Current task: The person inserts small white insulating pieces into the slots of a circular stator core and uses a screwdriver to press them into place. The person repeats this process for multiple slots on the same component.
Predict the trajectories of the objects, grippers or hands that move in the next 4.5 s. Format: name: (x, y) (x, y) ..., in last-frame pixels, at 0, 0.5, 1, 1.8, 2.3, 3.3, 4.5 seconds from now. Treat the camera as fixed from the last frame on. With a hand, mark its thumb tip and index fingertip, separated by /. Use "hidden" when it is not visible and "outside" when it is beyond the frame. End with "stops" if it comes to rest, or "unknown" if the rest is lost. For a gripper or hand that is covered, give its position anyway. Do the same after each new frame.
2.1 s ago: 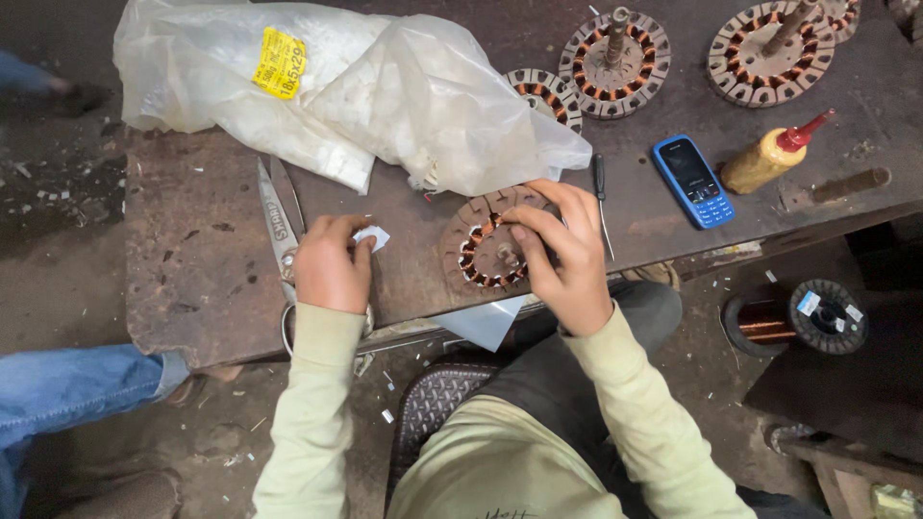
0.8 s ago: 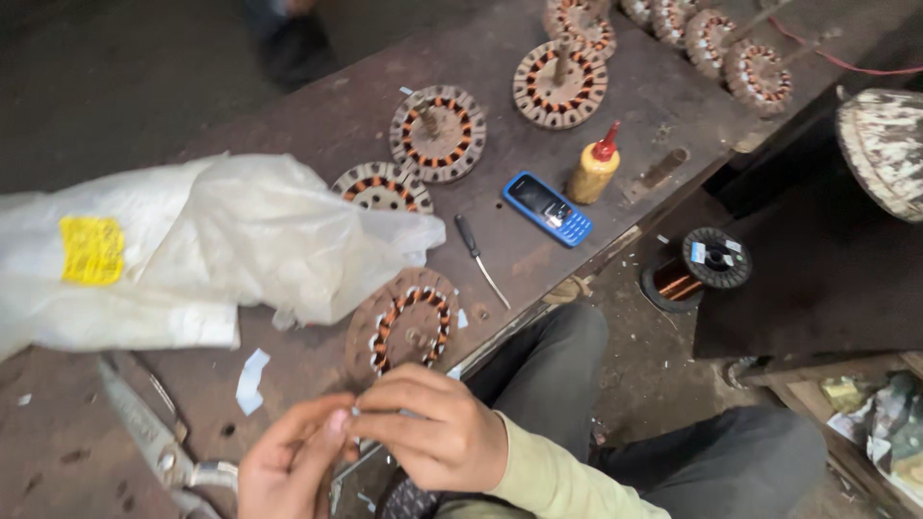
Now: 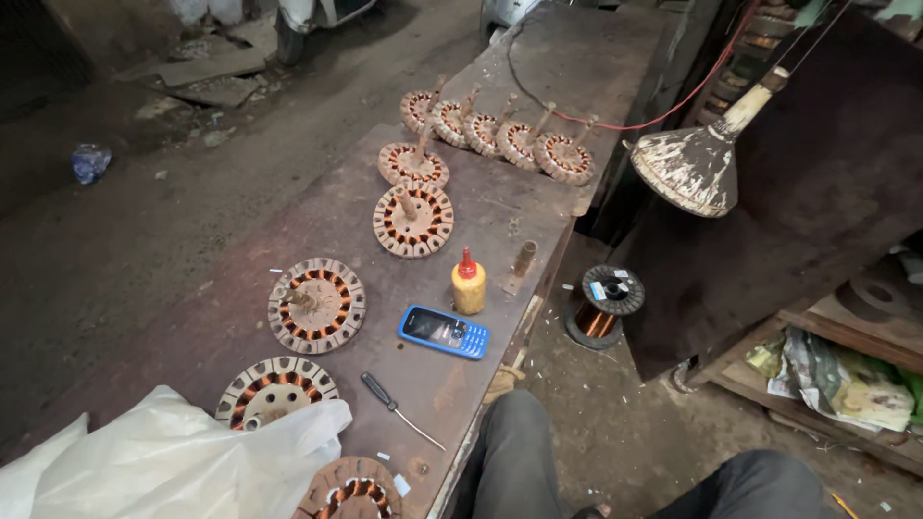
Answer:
brown stator core with copper windings: (350, 497) (350, 497) (350, 497) (350, 497) (350, 497) (350, 497) outside

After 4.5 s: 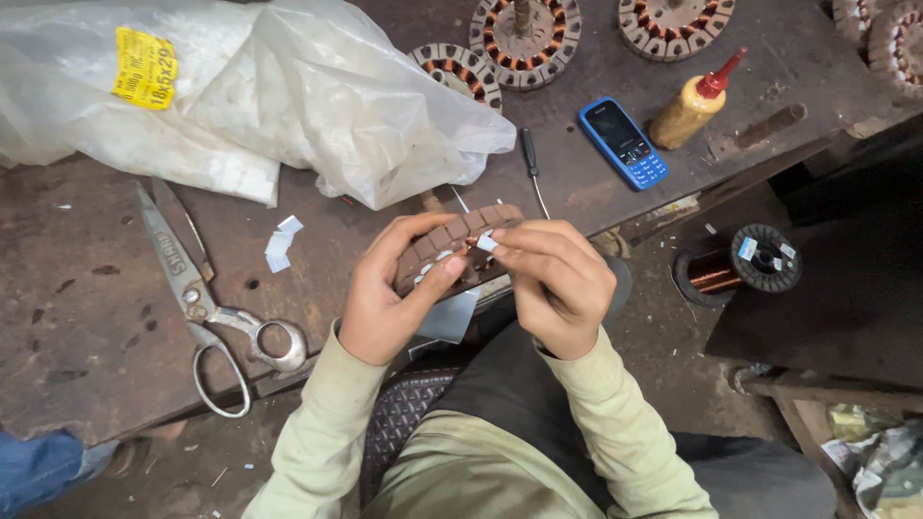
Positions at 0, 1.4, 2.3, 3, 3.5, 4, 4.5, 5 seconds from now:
small white insulating piece: (487, 242) (484, 260) (494, 266) (492, 268) (489, 263) (508, 262) (528, 261) (492, 262)
left hand: (458, 264)/(451, 221) (467, 269)/(457, 230) (470, 278)/(460, 234) stops
right hand: (507, 255)/(505, 251) (516, 273)/(507, 263) (512, 272)/(511, 269) (516, 276)/(514, 270) (515, 278)/(509, 266) (525, 274)/(513, 239) (530, 267)/(540, 252) (518, 280)/(510, 264)

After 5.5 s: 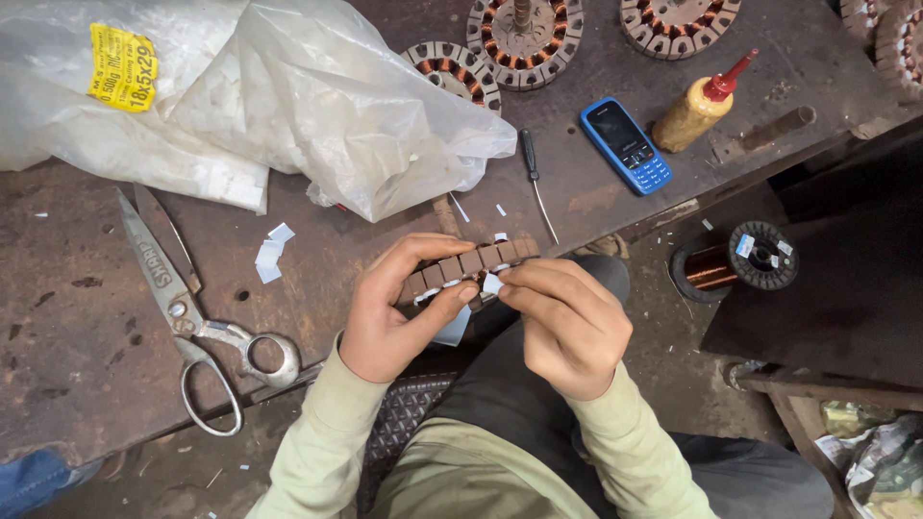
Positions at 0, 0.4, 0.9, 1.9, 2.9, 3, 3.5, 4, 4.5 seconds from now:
brown stator core with copper windings: (466, 267) (470, 266) (476, 268) (467, 263) (469, 259) (471, 261) (469, 268) (463, 273) (469, 325)
small white insulating piece: (492, 284) (493, 276) (499, 274) (488, 264) hidden hidden hidden hidden hidden
left hand: (469, 293)/(464, 249) (475, 291)/(467, 247) (484, 287)/(473, 245) (476, 280)/(467, 238) (475, 284)/(464, 238) (477, 286)/(466, 242) (475, 287)/(463, 245) (484, 300)/(453, 253) (490, 354)/(461, 309)
right hand: (523, 300)/(514, 284) (521, 301)/(511, 277) (514, 319)/(510, 288) (517, 309)/(498, 275) (534, 309)/(494, 261) (538, 306)/(499, 264) (507, 312)/(486, 276) (507, 300)/(485, 273) (467, 380)/(481, 285)

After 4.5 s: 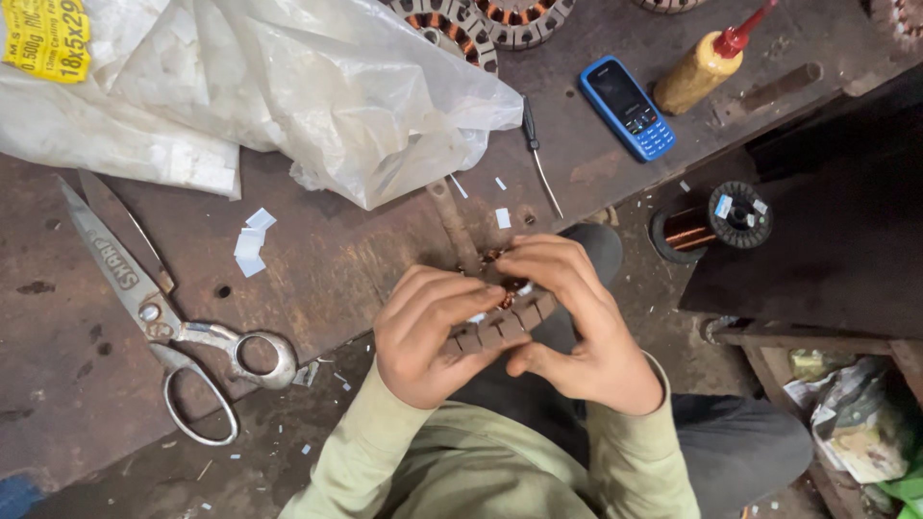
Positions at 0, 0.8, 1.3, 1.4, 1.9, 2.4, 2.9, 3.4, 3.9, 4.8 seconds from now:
brown stator core with copper windings: (498, 310) (501, 299) (506, 303) (503, 295) (506, 298) (505, 303) (503, 306) (509, 305) (499, 303) (487, 261)
left hand: (518, 338)/(489, 294) (520, 333)/(504, 290) (521, 339)/(504, 285) (513, 315)/(495, 269) (512, 323)/(490, 275) (514, 340)/(502, 296) (511, 341)/(498, 294) (511, 363)/(521, 305) (492, 346)/(506, 298) (499, 286)/(476, 239)
right hand: (499, 370)/(509, 266) (518, 359)/(525, 280) (519, 351)/(526, 266) (506, 346)/(525, 252) (503, 342)/(521, 257) (515, 376)/(530, 287) (511, 377)/(533, 288) (526, 387)/(551, 294) (483, 382)/(526, 279) (483, 298)/(523, 206)

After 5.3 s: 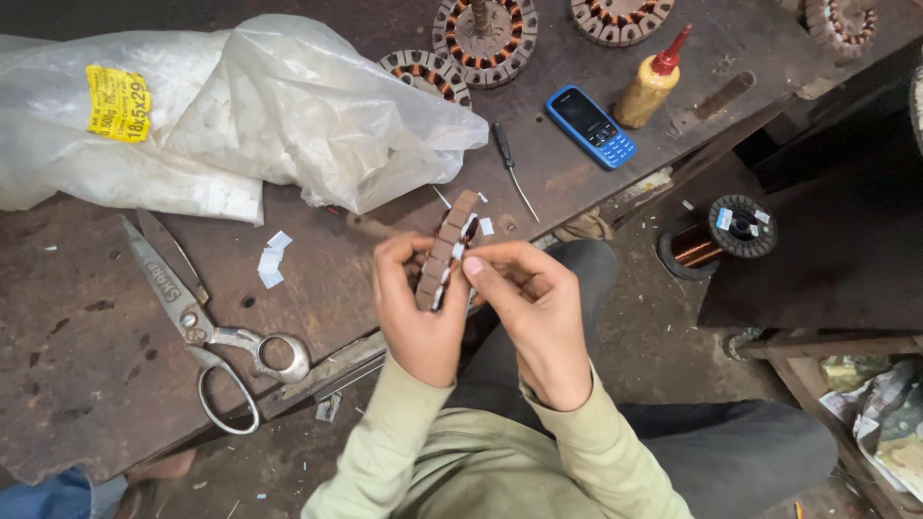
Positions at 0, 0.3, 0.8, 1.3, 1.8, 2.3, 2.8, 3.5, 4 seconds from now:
brown stator core with copper windings: (448, 251) (463, 271) (476, 270) (460, 260) (461, 264) (502, 238) (501, 248) (449, 231) (453, 227)
left hand: (461, 266)/(426, 243) (480, 292)/(440, 279) (488, 298)/(455, 281) (472, 284)/(438, 268) (476, 280)/(438, 268) (497, 283)/(471, 269) (497, 284)/(472, 268) (459, 248)/(428, 220) (464, 238)/(434, 211)
right hand: (471, 270)/(467, 255) (485, 292)/(478, 284) (505, 287)/(494, 287) (507, 282)/(491, 277) (486, 279)/(478, 270) (526, 230)/(520, 232) (541, 243)/(520, 244) (473, 240)/(467, 224) (475, 225)/(474, 211)

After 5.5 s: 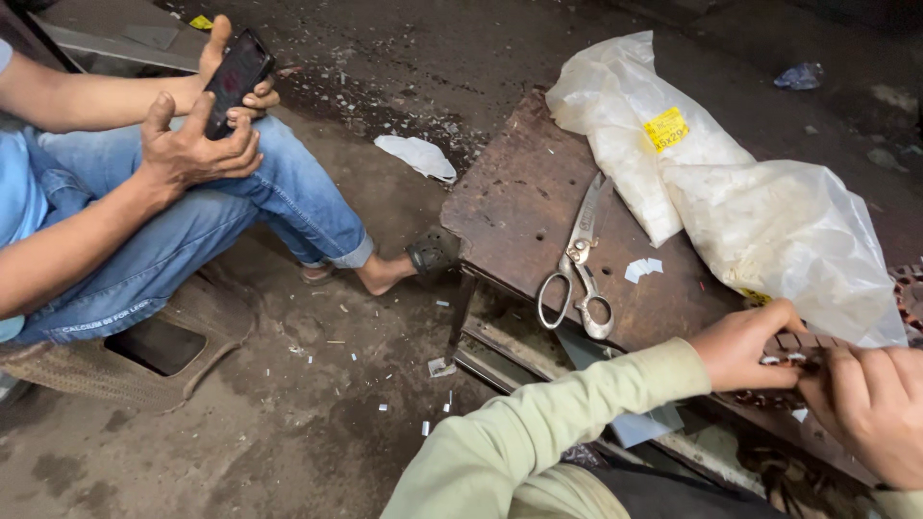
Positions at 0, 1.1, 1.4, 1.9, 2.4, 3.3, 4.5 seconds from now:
brown stator core with copper windings: (802, 360) (797, 374) (780, 400) (784, 426) (781, 420) (781, 433) (785, 432)
black-handled screwdriver: (875, 379) (875, 379) outside (863, 321) (875, 336) (877, 358) (871, 359)
left hand: (803, 379)/(796, 335) (800, 397)/(796, 357) (786, 427)/(779, 383) (787, 466)/(795, 396) (788, 461)/(826, 412) (778, 460)/(821, 419) (776, 448)/(824, 416)
right hand: (817, 370)/(835, 351) (862, 397)/(877, 421) outside (899, 325)/(850, 332) outside/(892, 390) outside/(887, 408) outside/(884, 408)

